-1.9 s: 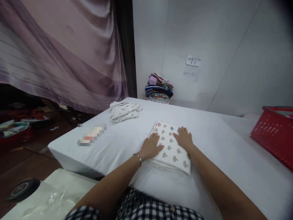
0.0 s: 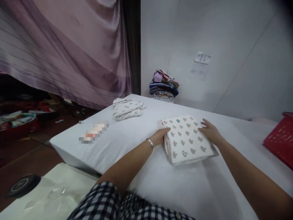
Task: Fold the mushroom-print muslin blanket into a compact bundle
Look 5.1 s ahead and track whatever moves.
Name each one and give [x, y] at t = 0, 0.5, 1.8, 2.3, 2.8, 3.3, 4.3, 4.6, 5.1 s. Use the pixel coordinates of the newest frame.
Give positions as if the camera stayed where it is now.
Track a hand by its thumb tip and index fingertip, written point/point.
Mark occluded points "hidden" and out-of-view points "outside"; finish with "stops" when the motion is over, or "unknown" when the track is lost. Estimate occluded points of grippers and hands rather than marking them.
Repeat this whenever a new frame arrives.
left hand: [171, 130]/[172, 130] [173, 135]/[169, 132] [165, 126]/[167, 124] [162, 124]/[164, 124] [161, 126]/[163, 125] [163, 126]/[164, 128] [162, 126]/[165, 126] [159, 125]/[163, 125] [162, 128]/[166, 126]
right hand: [199, 129]/[203, 121] [176, 140]/[176, 132] [170, 123]/[169, 121] [166, 124]/[166, 122] [165, 128]/[166, 119] [169, 126]/[168, 123] stops

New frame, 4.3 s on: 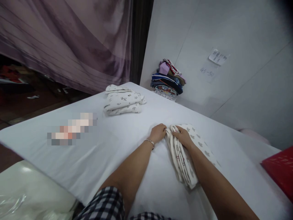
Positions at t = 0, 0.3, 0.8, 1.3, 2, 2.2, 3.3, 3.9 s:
right hand: [173, 132]/[171, 127] [173, 132]/[171, 128] [173, 132]/[171, 128] [173, 127]/[171, 127] [180, 126]/[178, 125] [193, 129]/[194, 128] [200, 139]/[203, 136] [169, 145]/[173, 132]

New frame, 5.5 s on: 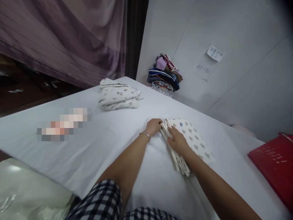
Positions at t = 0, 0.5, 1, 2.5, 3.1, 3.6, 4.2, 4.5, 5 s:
white mushroom-print muslin blanket: [186, 143] [186, 143] [186, 145] [184, 138] [184, 140] [184, 142] [198, 142] [186, 163] [169, 154]
left hand: [160, 125]/[163, 124] [161, 125]/[166, 123] [161, 125]/[165, 123] [164, 120]/[161, 117] [164, 120]/[162, 118] [162, 120]/[162, 117] [167, 112]/[170, 112] [170, 101]/[162, 107] [170, 121]/[162, 124]
right hand: [170, 138]/[167, 128] [169, 132]/[171, 130] [175, 134]/[172, 135] [167, 164]/[175, 146] [197, 183]/[191, 161] [192, 170]/[183, 155] [229, 150]/[235, 135] [227, 159]/[217, 141] [196, 148]/[199, 142]

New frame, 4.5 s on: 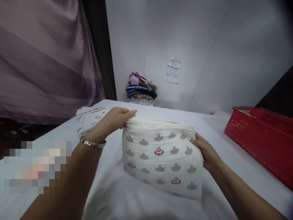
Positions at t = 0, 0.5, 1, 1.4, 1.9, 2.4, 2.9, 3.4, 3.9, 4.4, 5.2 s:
white mushroom-print muslin blanket: [162, 158] [156, 158] [156, 157] [157, 158] [158, 159] [160, 160] [158, 152] [156, 154] [159, 153] [157, 152] [157, 154]
left hand: [135, 112]/[133, 119] [149, 128]/[145, 132] [148, 131]/[144, 132] [148, 131]/[144, 131] [147, 130]/[144, 131] [143, 134]/[139, 138] [145, 132]/[141, 128] [139, 136]/[135, 142] [143, 137]/[138, 134] [152, 143]/[147, 135] [148, 131]/[145, 129]
right hand: [189, 142]/[183, 131] [177, 143]/[181, 137] [174, 143]/[176, 142] [178, 145]/[179, 146] [177, 143]/[176, 146] [177, 143]/[176, 142] [178, 143]/[180, 136] [171, 153]/[169, 140] [162, 168]/[159, 154] [162, 157]/[160, 145] [167, 140]/[170, 134]

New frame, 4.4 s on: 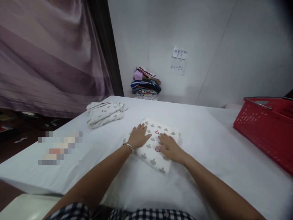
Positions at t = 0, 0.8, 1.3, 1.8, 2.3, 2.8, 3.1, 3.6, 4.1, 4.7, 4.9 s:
white mushroom-print muslin blanket: [155, 143] [155, 145] [158, 145] [157, 145] [156, 145] [156, 146] [156, 146] [155, 146] [155, 143] [154, 143] [149, 134]
left hand: [150, 135]/[147, 127] [147, 123]/[144, 121] [149, 120]/[146, 120] [149, 119]/[147, 120] [151, 118]/[152, 116] [153, 118]/[151, 119] [154, 119]/[151, 120] [155, 126]/[154, 120] [150, 122]/[148, 117] [141, 127]/[135, 127] [143, 115]/[139, 111]
right hand: [157, 146]/[157, 136] [165, 132]/[170, 127] [165, 133]/[170, 126] [167, 128]/[168, 129] [168, 130]/[169, 127] [169, 130]/[171, 126] [169, 130]/[170, 128] [169, 130]/[170, 128] [174, 129]/[174, 126] [171, 134]/[174, 128] [167, 137]/[170, 128]

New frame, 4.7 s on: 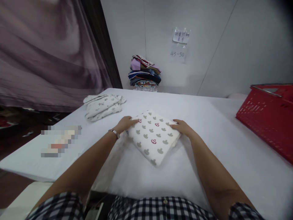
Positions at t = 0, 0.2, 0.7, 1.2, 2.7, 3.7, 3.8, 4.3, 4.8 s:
white mushroom-print muslin blanket: [153, 135] [148, 126] [148, 125] [148, 126] stops
left hand: [139, 119]/[134, 120] [141, 107]/[137, 103] [146, 127]/[145, 119] [140, 145]/[140, 133] [132, 136]/[133, 125] [164, 121]/[158, 120] [162, 121]/[157, 121] [159, 120]/[156, 124] [166, 121]/[158, 122]
right hand: [171, 126]/[173, 120] [166, 129]/[169, 120] [163, 125]/[167, 120] [163, 127]/[168, 121] [160, 133]/[166, 122] [163, 128]/[162, 127] [163, 127]/[163, 128] [166, 126]/[167, 127] [165, 127]/[164, 127]

